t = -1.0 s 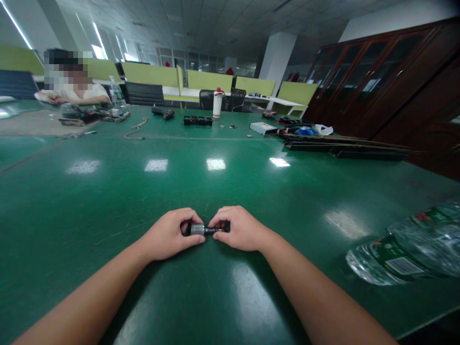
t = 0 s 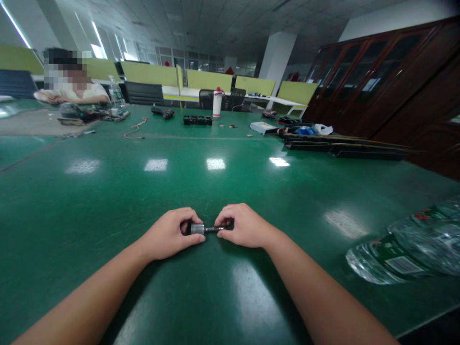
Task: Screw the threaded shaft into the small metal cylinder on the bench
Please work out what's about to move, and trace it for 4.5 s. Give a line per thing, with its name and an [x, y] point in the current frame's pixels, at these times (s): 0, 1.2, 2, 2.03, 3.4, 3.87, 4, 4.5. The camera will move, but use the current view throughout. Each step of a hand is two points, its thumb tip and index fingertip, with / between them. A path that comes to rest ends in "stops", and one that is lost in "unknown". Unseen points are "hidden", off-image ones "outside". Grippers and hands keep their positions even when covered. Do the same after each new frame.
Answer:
silver metal cylinder with shaft: [199, 229] [199, 228] [197, 224] [196, 224] [188, 227] [187, 227] [188, 226] [184, 228]
black coil spring: [224, 228] [217, 228] [213, 223] [213, 223] [207, 226] stops
left hand: [204, 237]/[200, 230] [202, 237]/[200, 228] [202, 230]/[198, 225] [202, 230]/[198, 225] [192, 234]/[189, 226] [190, 232]/[188, 226] stops
right hand: [220, 234]/[216, 231] [209, 234]/[207, 230] [205, 229]/[202, 225] [205, 230]/[202, 225] [199, 232]/[194, 226] stops

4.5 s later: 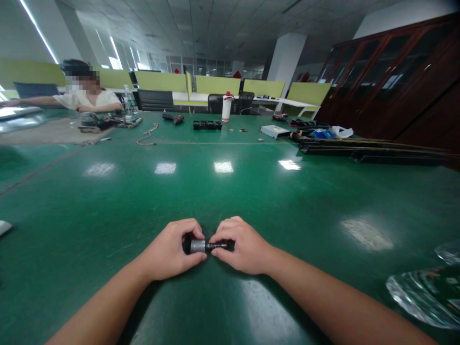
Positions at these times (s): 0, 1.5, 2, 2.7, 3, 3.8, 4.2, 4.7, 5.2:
silver metal cylinder with shaft: [199, 246] [199, 244] [200, 243] [203, 243] [205, 243] [203, 242] [202, 241] [202, 239] [201, 237]
black coil spring: [222, 245] [232, 242] [237, 238] [225, 242] [226, 244] [227, 244] [227, 242] [229, 240] [238, 236]
left hand: [202, 254]/[200, 245] [204, 252]/[201, 244] [205, 251]/[201, 242] [209, 252]/[207, 241] [208, 253]/[207, 242] [210, 251]/[205, 243] [208, 250]/[204, 242] [207, 248]/[204, 239] [208, 245]/[205, 237]
right hand: [213, 253]/[208, 248] [226, 250]/[223, 247] [231, 245]/[228, 243] [218, 249]/[213, 245] [218, 251]/[212, 245] [221, 250]/[217, 245] [219, 251]/[218, 243] [222, 246]/[221, 242] [233, 242]/[232, 239]

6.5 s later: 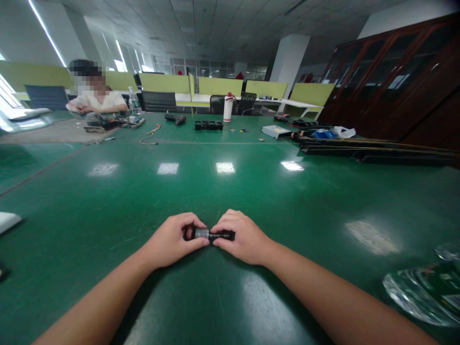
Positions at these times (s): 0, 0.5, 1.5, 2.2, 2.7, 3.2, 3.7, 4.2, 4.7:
black coil spring: [224, 236] [225, 236] [227, 235] [236, 224] [227, 231] [223, 235] [224, 234] stops
right hand: [214, 243]/[211, 236] [217, 243]/[213, 237] [220, 240]/[219, 236] [230, 228]/[228, 227] [220, 238]/[218, 233] [216, 241]/[212, 236] [216, 241]/[212, 236] [218, 242]/[215, 235] [220, 238]/[219, 234]

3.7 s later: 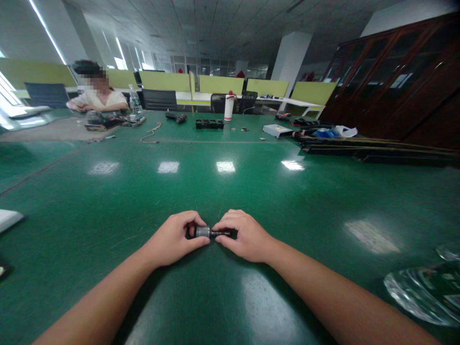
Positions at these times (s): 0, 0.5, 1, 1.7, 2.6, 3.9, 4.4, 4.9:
black coil spring: [225, 233] [226, 233] [228, 231] [232, 227] [225, 234] [226, 232] [227, 232] [231, 228]
right hand: [217, 240]/[213, 234] [219, 241]/[216, 234] [221, 237]/[220, 233] [227, 230]/[227, 228] [214, 242]/[213, 235] [218, 239]/[217, 234] [220, 237]/[219, 233] [224, 232]/[224, 230]

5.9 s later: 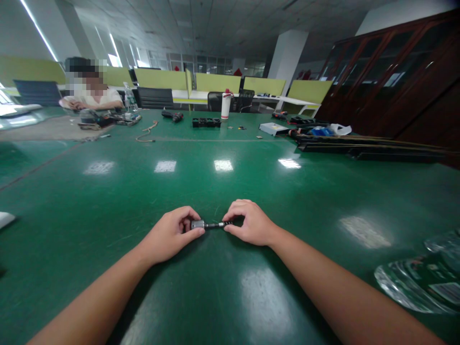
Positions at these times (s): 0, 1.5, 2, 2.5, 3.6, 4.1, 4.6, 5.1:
black coil spring: [231, 223] [222, 231] [224, 230] [227, 226] [223, 228] stops
left hand: [205, 229]/[200, 226] [206, 235]/[202, 228] [207, 234]/[203, 228] [205, 231]/[200, 225] [205, 234]/[201, 227] stops
right hand: [226, 228]/[224, 225] [214, 238]/[212, 232] [216, 236]/[215, 232] [223, 228]/[221, 227] [218, 234]/[213, 226] [217, 236]/[212, 232] [214, 238]/[209, 231] [215, 239]/[214, 233]

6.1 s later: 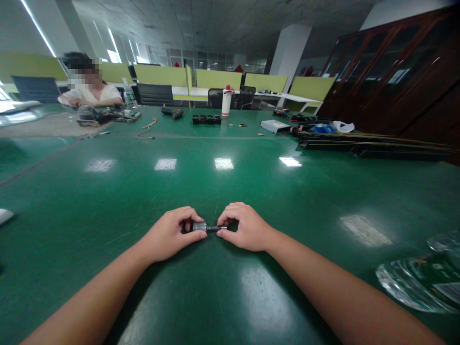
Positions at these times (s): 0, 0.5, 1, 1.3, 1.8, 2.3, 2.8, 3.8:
right hand: [219, 234]/[220, 230] [226, 229]/[227, 227] [225, 228]/[226, 225] [217, 235]/[213, 228] [215, 237]/[209, 227] [213, 237]/[205, 231] [213, 237]/[208, 232] [218, 235]/[215, 232]

